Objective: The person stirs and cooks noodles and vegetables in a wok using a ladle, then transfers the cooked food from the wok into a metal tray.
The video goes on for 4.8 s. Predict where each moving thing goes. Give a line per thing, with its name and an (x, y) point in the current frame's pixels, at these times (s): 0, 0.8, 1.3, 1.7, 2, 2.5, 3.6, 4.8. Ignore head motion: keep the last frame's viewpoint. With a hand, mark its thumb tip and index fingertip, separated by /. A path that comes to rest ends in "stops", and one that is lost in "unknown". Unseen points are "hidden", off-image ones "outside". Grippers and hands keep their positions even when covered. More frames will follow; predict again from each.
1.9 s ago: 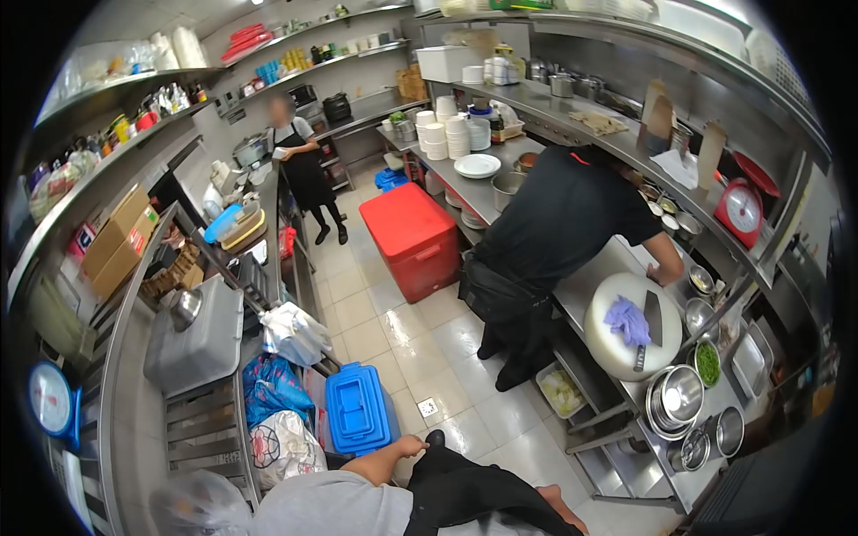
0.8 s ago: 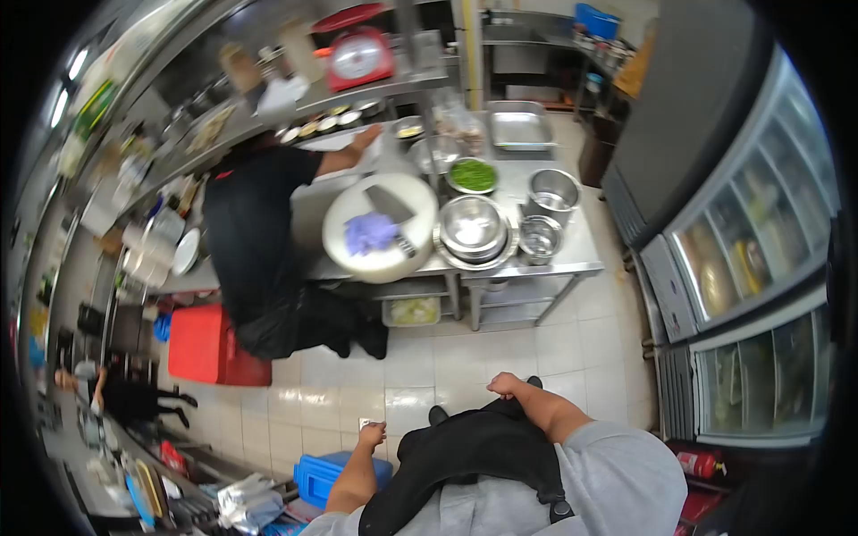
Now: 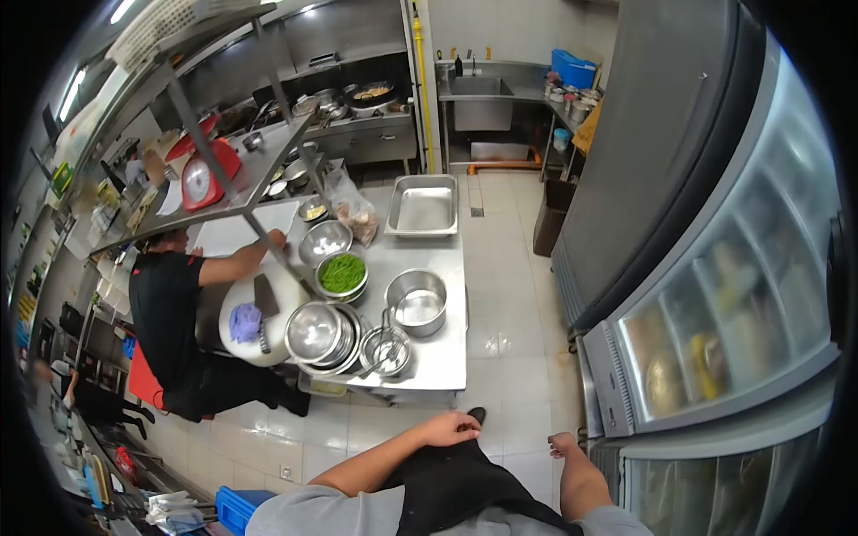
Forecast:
white cloth: hidden (346, 193) (346, 193) (346, 193) (346, 193) (346, 193) (361, 130) (377, 112)
left hand: (478, 433)/(478, 427) (523, 252)/(520, 257) (477, 204)/(477, 211) (430, 185)/(422, 192) (404, 154)/(399, 162) (376, 157)/(377, 167) (358, 129)/(355, 132) (376, 115)/(373, 119)
right hand: (547, 440)/(548, 443) (592, 368)/(593, 373) (545, 218)/(546, 219) (478, 77)/(463, 81) (459, 53)/(448, 53) (420, 64)/(415, 73) (366, 109)/(362, 113) (374, 106)/(371, 107)

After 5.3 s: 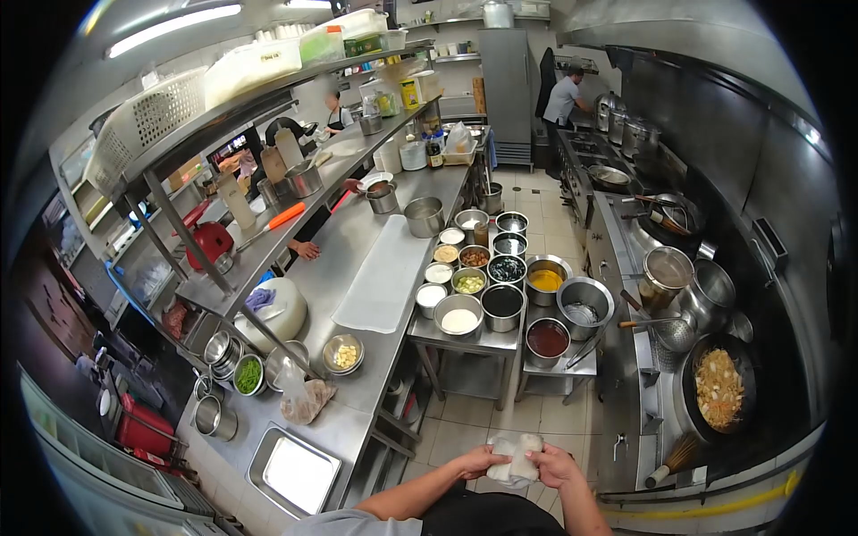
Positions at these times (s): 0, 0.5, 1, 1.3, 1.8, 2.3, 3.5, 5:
white cloth: (515, 457) (528, 450) (547, 452) (560, 453) (573, 445) (566, 408) (539, 359) (618, 357)
steel ladle with wooden handle: (657, 323) (657, 323) (657, 323) (657, 323) (657, 323) (657, 323) (654, 307) (735, 405)
left hand: (508, 457)/(514, 454) (520, 448)/(520, 438) (538, 457)/(541, 449) (554, 459)/(551, 450) (558, 437)/(556, 439) (578, 398)/(576, 405) (548, 347)/(547, 353) (624, 358)/(624, 358)
right hand: (528, 452)/(523, 444) (535, 448)/(532, 435) (563, 448)/(556, 435) (574, 450)/(567, 438) (585, 441)/(578, 431) (578, 409)/(569, 406) (628, 303)/(622, 313) (720, 416)/(720, 424)

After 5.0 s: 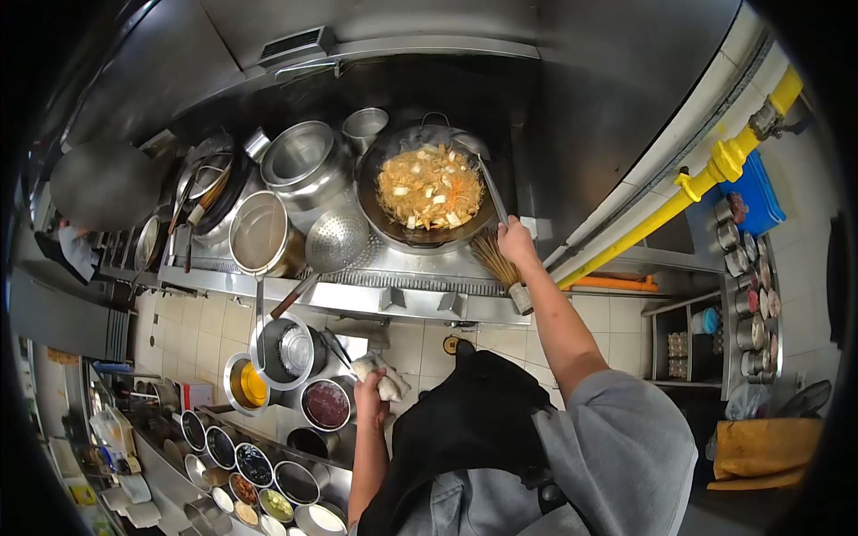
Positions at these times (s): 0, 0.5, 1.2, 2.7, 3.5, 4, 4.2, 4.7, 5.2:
white cloth: (379, 377) (414, 339) (394, 299) (420, 254) (420, 251) (426, 256) (423, 256) (424, 268) (423, 298)
steel ladle with wooden handle: (492, 192) (470, 201) (463, 186) (460, 169) (433, 194) (468, 220) (454, 220) (459, 249) (450, 243)
black wok: (428, 185) (428, 185) (428, 185) (429, 187) (434, 185) (433, 191) (431, 191) (430, 197) (435, 213)
stir-fried noodles and vegetables: (429, 188) (426, 192) (430, 193) (428, 197) (434, 200) (430, 201) (431, 198) (429, 209) (432, 195)
left hand: (383, 372)/(380, 365) (421, 333)/(417, 329) (398, 292)/(400, 290) (411, 236)/(420, 241) (419, 236)/(427, 240) (421, 241)/(425, 238) (420, 249)/(423, 247) (420, 258)/(424, 253) (424, 284)/(423, 279)
right hand: (500, 223)/(506, 222) (474, 230)/(468, 237) (477, 210)/(481, 223) (471, 196)/(478, 205) (462, 215)/(469, 213) (508, 227)/(515, 227) (481, 235)/(489, 233) (488, 267)/(494, 255) (478, 278)/(485, 263)

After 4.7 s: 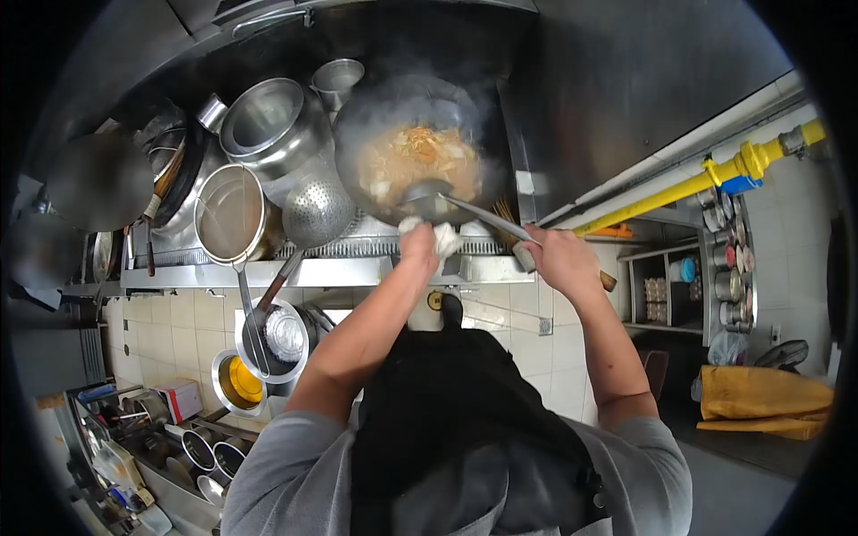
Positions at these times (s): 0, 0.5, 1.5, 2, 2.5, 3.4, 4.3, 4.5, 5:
white cloth: (434, 236) (430, 266) (424, 213) (425, 213) (431, 218) (427, 233) (425, 212) stops
steel ladle with wooden handle: (492, 220) (473, 210) (486, 162) (446, 164) (512, 180) (476, 206) (471, 212) (467, 216) (463, 212)
black wok: (417, 150) (424, 166) (419, 138) (426, 134) (417, 139) (414, 151) (415, 141) stops
stir-fried noodles and vegetables: (418, 163) (422, 146) (421, 147) (433, 148) (428, 147) (415, 161) (417, 150) (416, 147) (410, 146)
left hand: (429, 225)/(432, 218) (430, 252)/(427, 245) (420, 202)/(423, 203) (422, 197)/(429, 198) (423, 203)/(427, 199) (421, 224)/(423, 221) (423, 198)/(426, 196) stops
right hand: (528, 242)/(531, 226) (504, 247)/(509, 229) (513, 208)/(516, 200) (482, 188)/(473, 173) (569, 202)/(562, 187) (511, 233)/(511, 219) (477, 264)/(484, 274) (473, 256)/(481, 267) (472, 254)/(477, 268)

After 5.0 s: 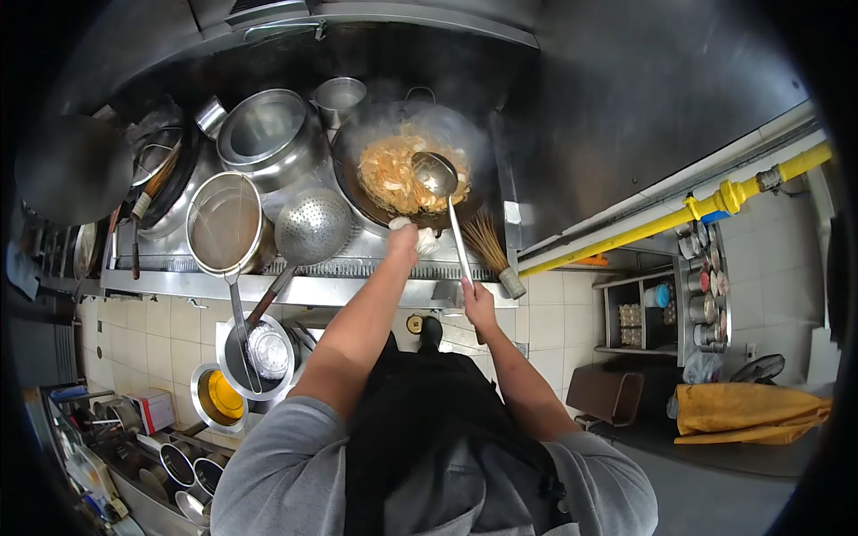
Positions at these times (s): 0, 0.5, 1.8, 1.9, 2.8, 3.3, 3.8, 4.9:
white cloth: (417, 236) (407, 287) (590, 526) (608, 523) outside outside outside outside
steel ladle with wooden handle: (457, 239) (481, 135) outside outside outside outside outside outside
black wok: (412, 165) (413, 189) outside outside outside outside outside outside
stir-fried noodles and vegetables: (410, 172) (409, 198) (493, 530) (517, 535) outside outside outside outside
left hand: (414, 224)/(415, 225) (406, 277)/(406, 271) (589, 529)/(578, 530) (605, 526)/(595, 527) outside outside outside outside
right hand: (465, 279)/(468, 293) (500, 162)/(509, 164) outside outside outside outside outside outside

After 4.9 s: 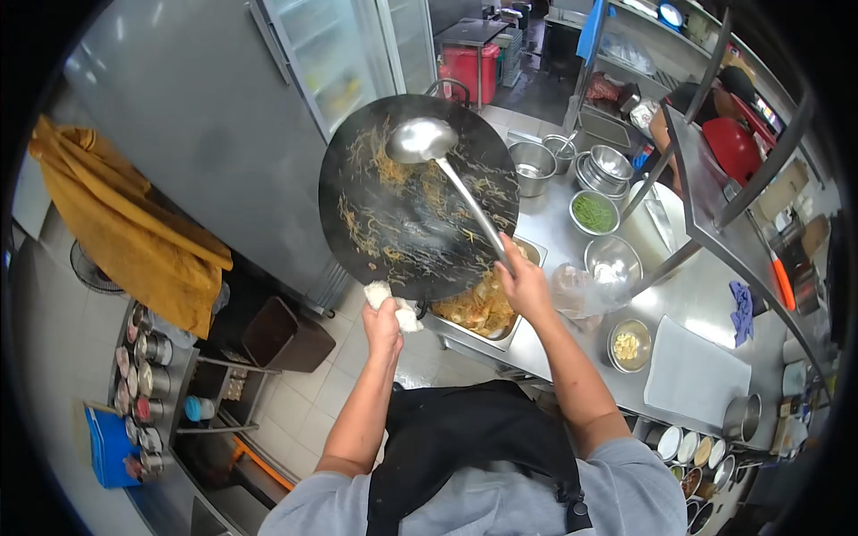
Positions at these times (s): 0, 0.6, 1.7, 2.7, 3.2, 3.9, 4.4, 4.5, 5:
white cloth: (391, 306) (387, 295) (390, 286) (370, 258) (362, 246) (375, 244) (375, 233) (370, 240) (326, 333)
steel ladle with wooden handle: (471, 205) (466, 253) (507, 313) (447, 202) (471, 308) (488, 251) (478, 353) (473, 364) (467, 467)
black wok: (418, 197) (415, 190) (415, 184) (406, 166) (401, 157) (419, 158) (403, 163) (394, 172) (370, 250)
left hand: (392, 301)/(391, 290) (390, 290)/(388, 282) (392, 283)/(387, 271) unknown
right hand: (499, 262)/(505, 230) (501, 309)/(502, 281) (534, 363)/(539, 337) (463, 266)/(472, 240) (484, 370)/(494, 346) (487, 314)/(504, 292) (462, 406)/(474, 392) (462, 405)/(463, 391) (437, 503)/(430, 480)

